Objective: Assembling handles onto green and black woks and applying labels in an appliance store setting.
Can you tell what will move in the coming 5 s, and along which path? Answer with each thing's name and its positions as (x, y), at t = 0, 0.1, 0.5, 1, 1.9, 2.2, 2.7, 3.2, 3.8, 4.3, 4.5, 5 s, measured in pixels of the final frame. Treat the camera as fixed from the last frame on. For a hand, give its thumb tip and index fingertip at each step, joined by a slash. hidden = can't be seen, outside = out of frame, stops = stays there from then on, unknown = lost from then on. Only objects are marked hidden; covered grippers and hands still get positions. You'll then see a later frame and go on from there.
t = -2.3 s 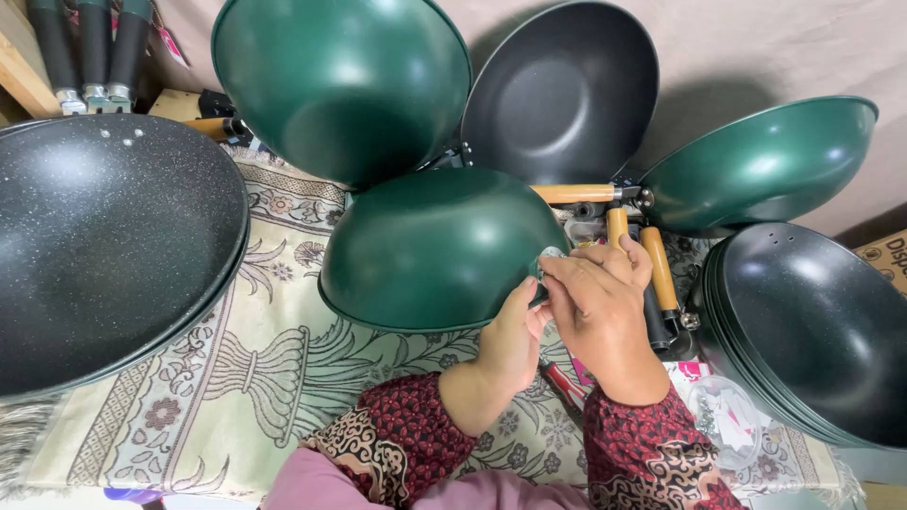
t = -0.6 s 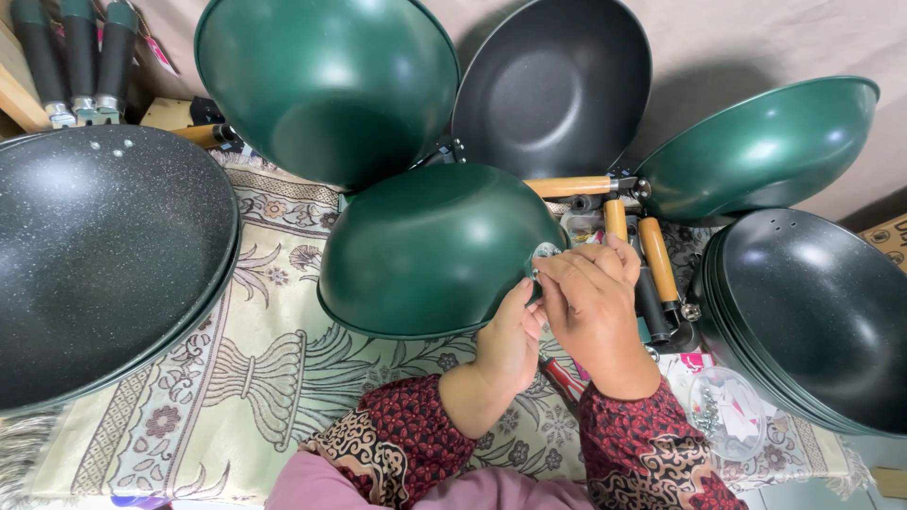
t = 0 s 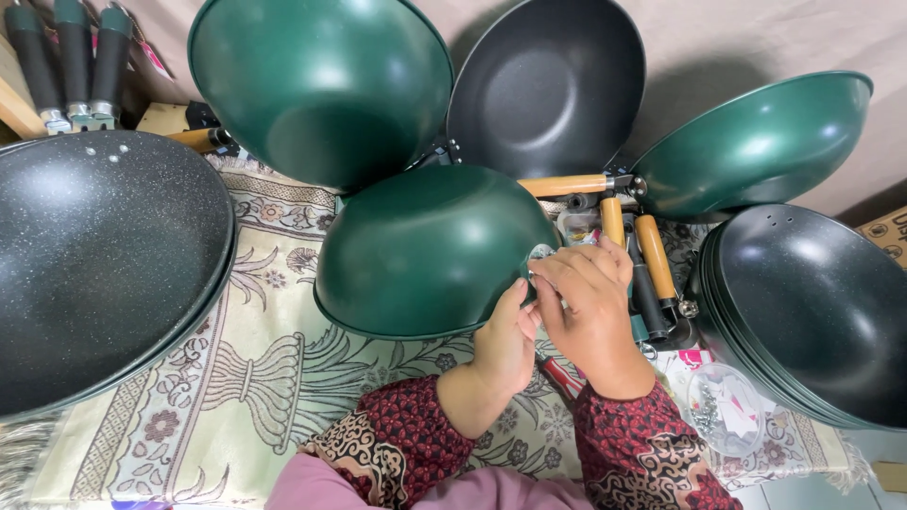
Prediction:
green wok with speckled black interior: (435, 252) (435, 253) (435, 252) (436, 252) (442, 255) (440, 252) (441, 248) (450, 253) (445, 254) (437, 279) (426, 291) (403, 318)
left hand: (527, 282)/(537, 268) (528, 284)/(540, 272) (527, 285)/(542, 274) (522, 295)/(530, 283) (515, 278)/(543, 285) (513, 284)/(534, 277) (619, 392)/(612, 376) (494, 343)/(518, 276) (481, 333)/(512, 279) (388, 376)/(419, 330) (377, 383)/(415, 340) (415, 393)/(460, 384)
right hand: (538, 273)/(531, 265) (538, 275)/(529, 265) (542, 273)/(533, 266) (540, 272)/(532, 268) (552, 274)/(563, 236) (582, 277)/(550, 224) (575, 293)/(550, 230) (545, 286)/(538, 246) (537, 290)/(531, 254) (530, 319)/(520, 287) (521, 343)/(512, 307) (511, 342)/(510, 294)

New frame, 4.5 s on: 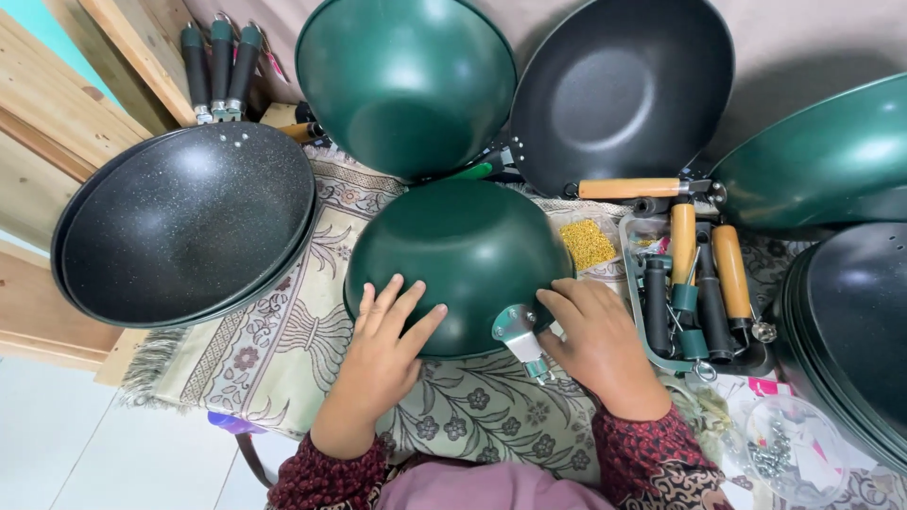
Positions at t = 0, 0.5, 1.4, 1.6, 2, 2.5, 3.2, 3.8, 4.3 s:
green wok with speckled black interior: (458, 266) (433, 288) (467, 270) (462, 278) (455, 289) (441, 285) (448, 275) (441, 272) (452, 266)
flag-patterned screwdriver: (595, 371) (595, 371) (595, 371) (595, 371) (595, 371) (595, 371) (604, 365) (614, 363) (619, 354)
left hand: (407, 347)/(442, 310) (428, 351)/(468, 349) (348, 301)/(340, 278) (347, 304)/(341, 277) (341, 303)/(337, 272) (322, 310)/(306, 278) (451, 392)/(439, 377) (406, 386)/(389, 372) (566, 417)/(551, 413)
right hand: (549, 331)/(543, 293) (546, 334)/(548, 284) (577, 318)/(572, 310) (561, 316)/(563, 304) (560, 330)/(553, 327) (546, 343)/(536, 345) (589, 396)/(593, 364) (608, 395)/(610, 374) (609, 386)/(620, 363)

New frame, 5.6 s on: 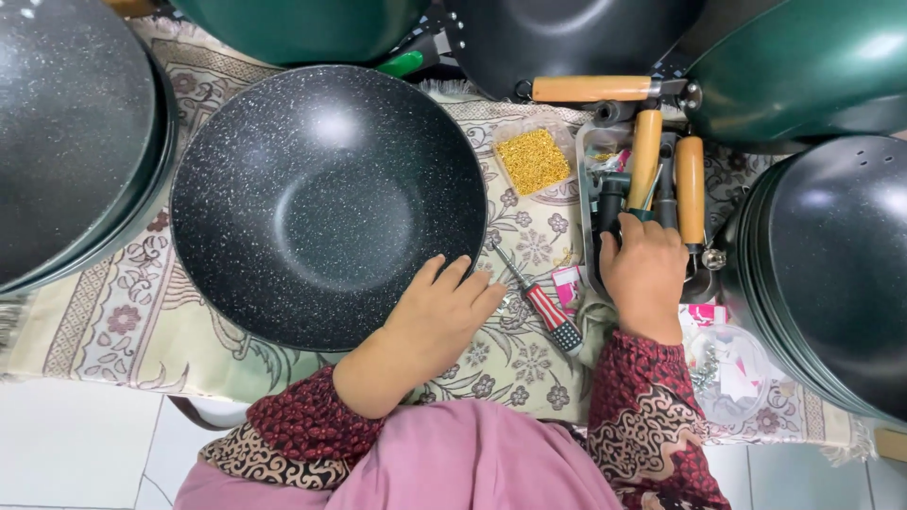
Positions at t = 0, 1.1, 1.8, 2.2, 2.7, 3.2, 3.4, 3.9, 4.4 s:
green wok with speckled black interior: (329, 207) (310, 217) stops
black handle grip: (609, 215) (605, 263) (559, 335) (553, 352) (548, 355) (555, 353) (554, 349) (546, 348) (546, 351)
left hand: (478, 301)/(503, 283) (477, 315)/(493, 296) (467, 317)/(498, 296) stops
right hand: (610, 238)/(624, 219) (606, 280)/(616, 254) (577, 338)/(559, 308) (551, 378)/(554, 344) (547, 378)/(543, 347) (554, 371)/(561, 342) (552, 367)/(560, 338) stops

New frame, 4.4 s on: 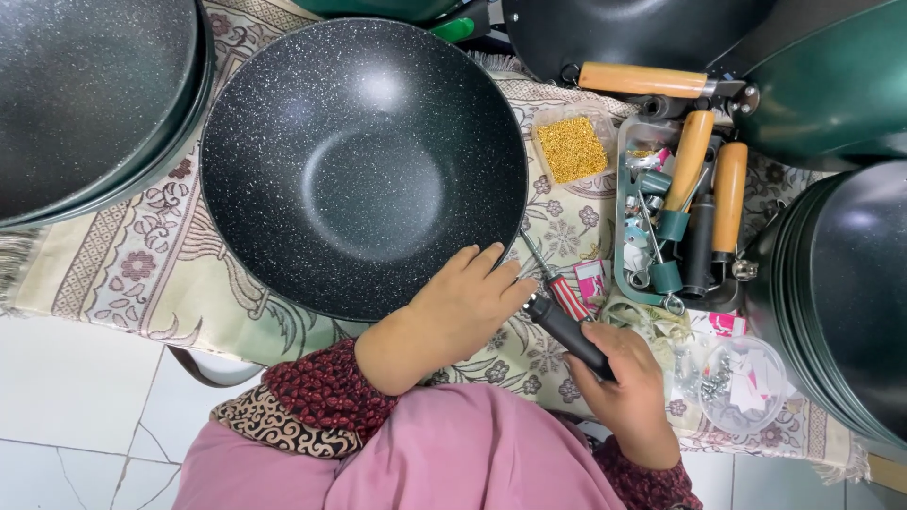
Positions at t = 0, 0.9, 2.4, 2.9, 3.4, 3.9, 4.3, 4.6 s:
green wok with speckled black interior: (363, 170) (363, 169) (360, 162) (361, 150) (352, 153) (351, 156) (359, 156) (367, 157)
black handle grip: (571, 337) (562, 333) (566, 308) (584, 306) (583, 307) (579, 310) (582, 311) (588, 312)
green end cap with long eye bolt: (665, 276) (665, 276) (665, 276) (665, 276) (662, 269) (708, 289) (755, 386) (780, 452)
left hand: (501, 297)/(530, 282) (502, 294)/(527, 275) (615, 331)/(638, 332) (605, 317)/(620, 314) (602, 318)/(615, 316) (599, 320)/(617, 318) (599, 324)/(618, 322) (607, 324)/(621, 323)
right hand: (571, 356)/(587, 328) (565, 355)/(576, 325) (732, 345)/(730, 326) (664, 273)/(692, 258) (651, 272)/(681, 263) (685, 299)/(730, 279) (736, 400)/(779, 377) (764, 472)/(798, 441)

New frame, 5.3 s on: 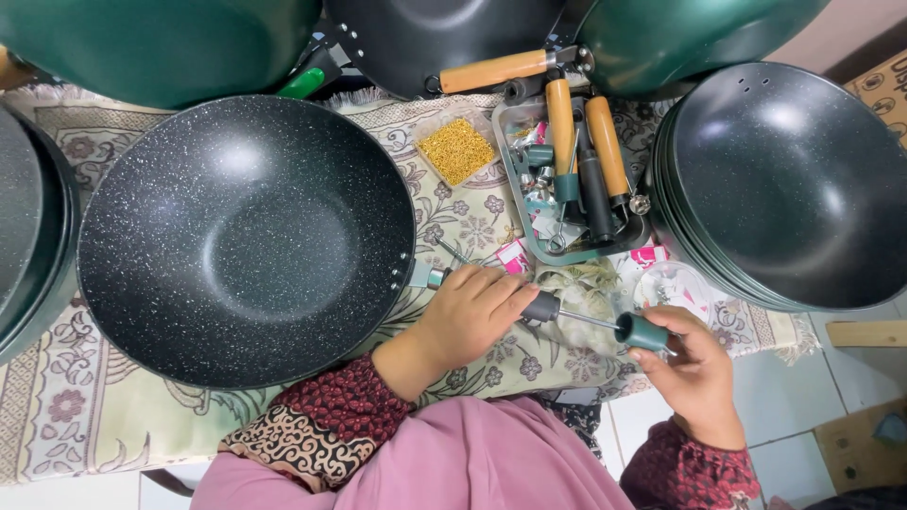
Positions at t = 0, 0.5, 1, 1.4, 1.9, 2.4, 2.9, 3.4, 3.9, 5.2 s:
black handle grip: (502, 293) (506, 260) (508, 255) (508, 256) (509, 257) (508, 260) (507, 262) (505, 265) (503, 265) (499, 275)
green end cap with long eye bolt: (641, 333) (585, 262) (585, 260) (582, 263) (577, 262) (584, 265) (582, 269) (577, 272) (574, 274) (573, 286)
left hand: (518, 299)/(534, 287) (530, 267)/(538, 246) (530, 257)/(539, 241) (532, 259)/(541, 240) (530, 259)/(543, 240) (565, 259)/(578, 246) (570, 275)/(570, 247) (565, 283)/(567, 250) (564, 283)/(563, 251) (560, 299)/(554, 271)
right hand: (636, 356)/(647, 318) (584, 280)/(617, 239) (599, 268)/(616, 241) (589, 275)/(626, 239) (581, 274)/(622, 228) (581, 273)/(596, 254) (633, 278)/(621, 268) (605, 281)/(605, 274) (605, 274)/(606, 257) (605, 298)/(606, 284)

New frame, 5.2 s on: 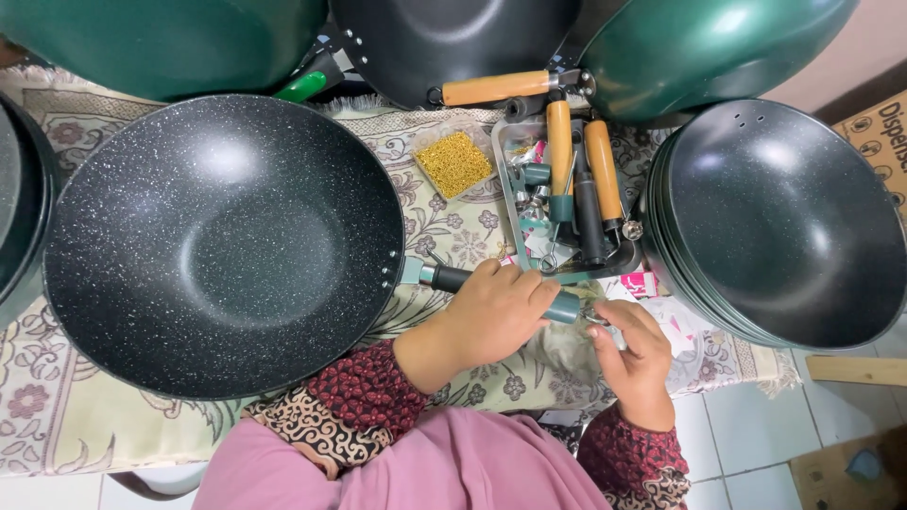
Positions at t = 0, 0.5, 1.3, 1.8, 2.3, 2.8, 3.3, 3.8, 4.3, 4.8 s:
left hand: (548, 319)/(545, 291) (546, 326)/(548, 292) (543, 327)/(553, 289) (540, 329)/(550, 294) (542, 332)/(549, 295) stops
right hand: (593, 320)/(595, 307) (585, 335)/(605, 312) (582, 335)/(601, 317) (589, 328)/(590, 311) (595, 324)/(599, 310) (597, 322)/(601, 309) (582, 343)/(589, 325) (584, 326)/(587, 316) (575, 347)/(592, 331) (579, 337)/(582, 327)

